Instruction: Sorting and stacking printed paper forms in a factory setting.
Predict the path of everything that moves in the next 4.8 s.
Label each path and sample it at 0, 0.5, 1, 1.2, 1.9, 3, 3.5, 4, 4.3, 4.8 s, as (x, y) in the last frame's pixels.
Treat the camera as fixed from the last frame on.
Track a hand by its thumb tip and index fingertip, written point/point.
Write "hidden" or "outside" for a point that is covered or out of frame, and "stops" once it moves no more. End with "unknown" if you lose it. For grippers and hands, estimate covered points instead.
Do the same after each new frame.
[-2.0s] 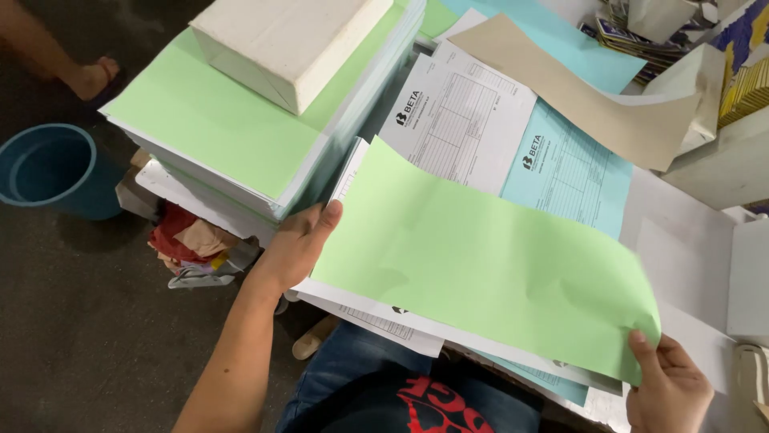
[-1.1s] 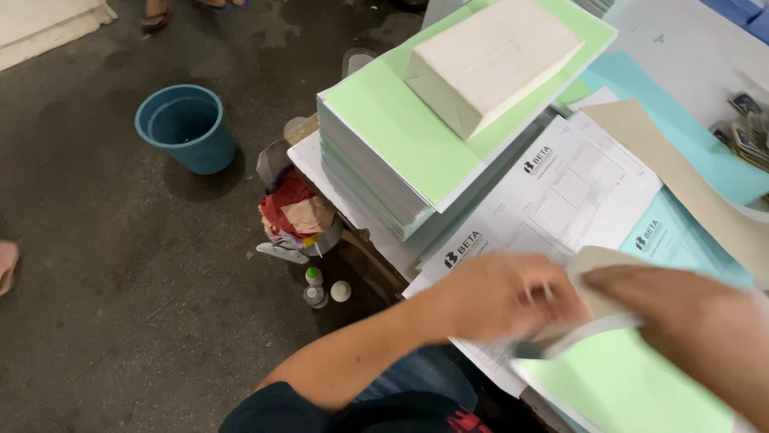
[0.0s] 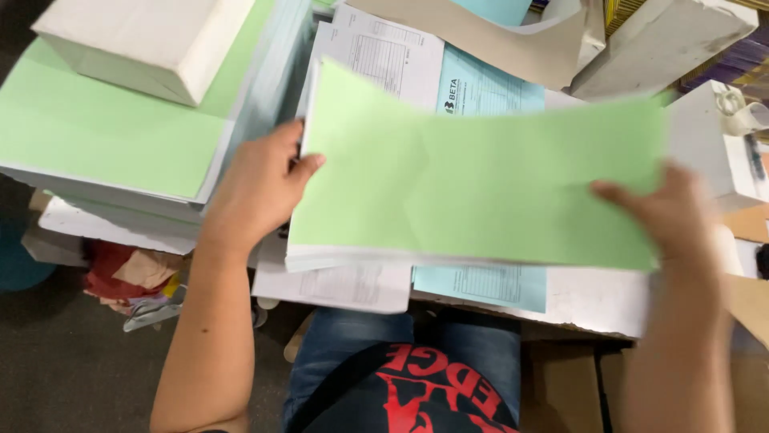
green-covered bundle of forms: (481, 186) (439, 218) (472, 218) (468, 239) (418, 223) (372, 203) (377, 195) (385, 203) (377, 212) (377, 210)
left hand: (329, 152)/(324, 124) (310, 179)/(302, 151) (278, 195)/(266, 171) (287, 204)/(277, 178) (294, 193)/(259, 181) (513, 301)/(522, 240) (508, 255)/(498, 262) stops
right hand: (596, 194)/(626, 188) (565, 229)/(566, 209) (615, 270)/(632, 258) (605, 271)/(634, 246) (550, 255)/(563, 237) (576, 217)/(540, 208) (572, 234)/(562, 231) (556, 241)/(550, 239) (541, 250)/(539, 248) (547, 261)/(544, 264)

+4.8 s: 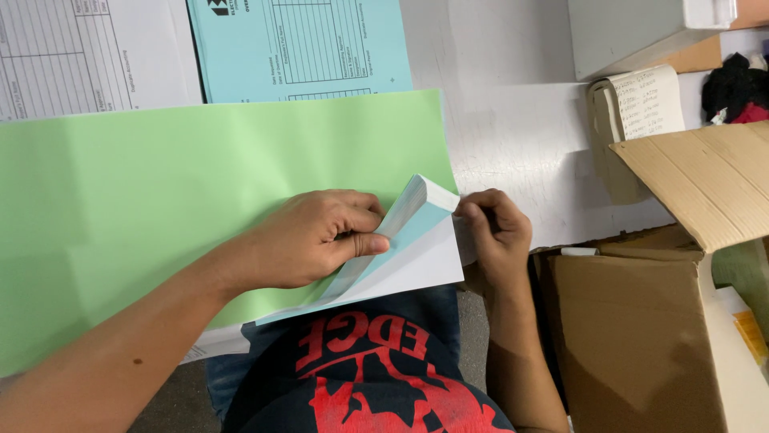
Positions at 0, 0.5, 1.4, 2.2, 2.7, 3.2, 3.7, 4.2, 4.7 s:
green-covered bundle of forms: (180, 216) (168, 216) (164, 218) (149, 215) (152, 213) (148, 212) (147, 216) stops
left hand: (386, 244)/(380, 252) (384, 245)/(382, 250) (384, 244)/(383, 246) (376, 243)/(370, 248) (379, 238)/(374, 242) (378, 245)/(384, 236) (374, 243)/(383, 236) stops
right hand: (466, 205)/(466, 207) (528, 228)/(440, 245) (523, 228)/(442, 240) (455, 241)/(439, 254) (502, 224)/(443, 256) stops

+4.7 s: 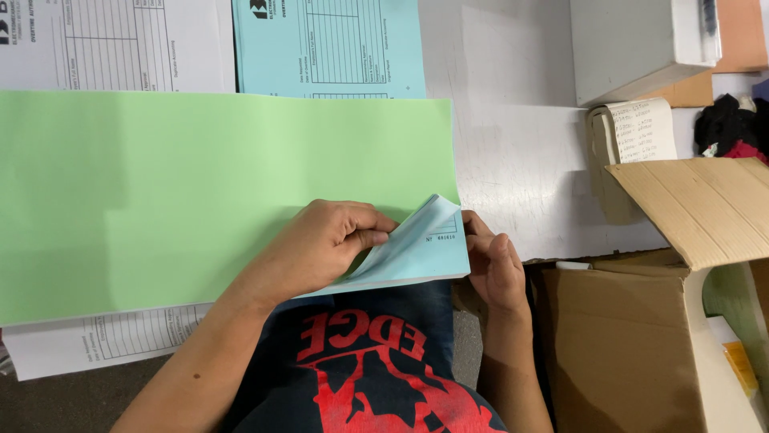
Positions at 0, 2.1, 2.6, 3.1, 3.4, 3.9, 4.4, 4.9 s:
green-covered bundle of forms: (180, 198) (259, 204) (288, 225) (318, 197) (310, 175) (235, 176) (243, 168) (212, 171)
left hand: (385, 235)/(395, 231) outside (1, 265)/outside (42, 264)/(6, 209) (10, 248)/outside (105, 223)/(76, 215) (105, 225)/(73, 220) (119, 230)/(110, 214)

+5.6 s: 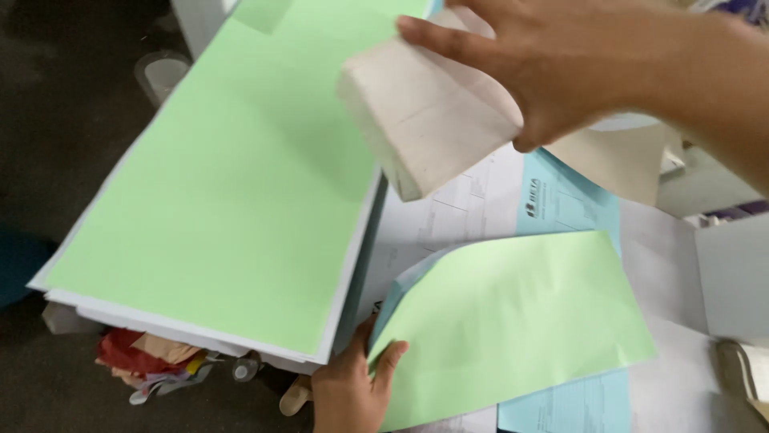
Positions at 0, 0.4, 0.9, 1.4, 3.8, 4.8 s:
green-covered bundle of forms: (505, 325) (500, 328) (487, 319) (525, 297) (276, 181) (276, 203)
white wrapped block: (433, 108) (498, 164) (518, 162) (518, 162) (518, 162) hidden
left hand: (402, 341)/(377, 316) (398, 346)/(371, 326) (393, 333)/(365, 319) (374, 348)/(352, 318) (205, 330)/(81, 326) (147, 280)/(92, 251)
right hand: (526, 135)/(407, 29) (550, 213)/(515, 117) (645, 300)/(642, 302) (703, 339)/(706, 324) unknown

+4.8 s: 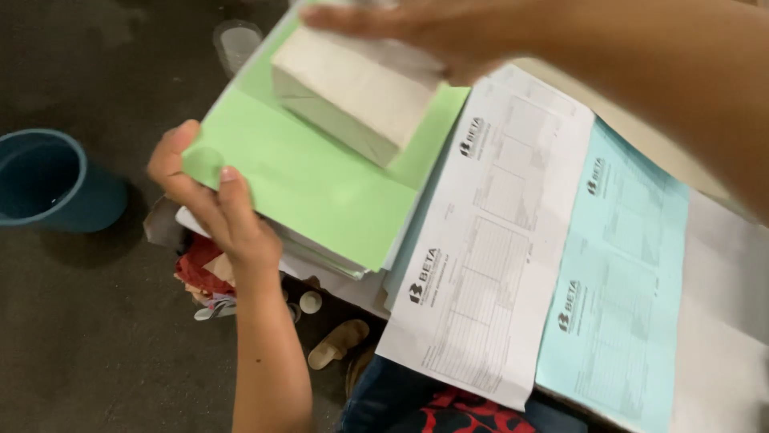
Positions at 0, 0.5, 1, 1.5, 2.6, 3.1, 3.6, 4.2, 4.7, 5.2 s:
green-covered bundle of forms: (336, 138) (337, 144) (365, 172) stops
white printed form: (487, 235) (487, 235) (507, 218) (508, 258) outside (560, 230) (568, 229) (556, 230) (554, 230) (538, 234)
blue printed form: (619, 277) (619, 277) (619, 277) (619, 277) (754, 321) (617, 305) (480, 304) (480, 299) (477, 298) (497, 284)
white printed form: hidden hidden hidden (433, 249) (433, 249) (497, 182) (509, 186) (502, 190) (503, 189) (494, 184)
left hand: (236, 173)/(200, 143) (223, 201)/(201, 171) (375, 385)/(347, 346) (446, 340)/(444, 308) (482, 367)/(477, 345) (477, 353)/(484, 339) (474, 348)/(470, 324) (484, 348)/(491, 332) (499, 355)/(491, 328) (403, 235)/(407, 213)

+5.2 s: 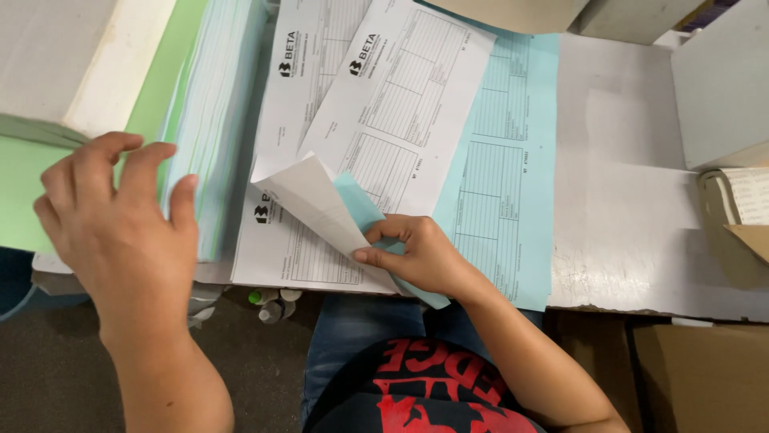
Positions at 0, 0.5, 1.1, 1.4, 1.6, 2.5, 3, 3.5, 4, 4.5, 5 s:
tan cardboard sheet: (511, 12) (511, 12) hidden hidden hidden (621, 160) (612, 161) stops
white printed form: (387, 142) (404, 131) (404, 129) (400, 128) (402, 123) (385, 123) (394, 127) (369, 131) (372, 59) (454, 131) (476, 135)
blue printed form: (361, 204) (349, 212) (399, 270) (402, 267) (404, 268) (381, 274) (395, 269) (388, 258) (426, 105) (474, 283) (495, 254)
white printed form: (300, 108) (314, 96) (318, 97) (314, 96) (315, 93) (295, 92) (301, 101) (287, 108) (354, 85) (363, 136) (384, 131)
left hand: (183, 187)/(163, 166) (310, 220)/(324, 166) (323, 228)/(336, 197) (323, 225)/(337, 197) (324, 225)/(340, 195) (310, 228)/(323, 200) (312, 223)/(327, 195) (313, 227)/(327, 195) (291, 223)/(263, 193) (339, 271)/(329, 242) (311, 280)/(308, 272)

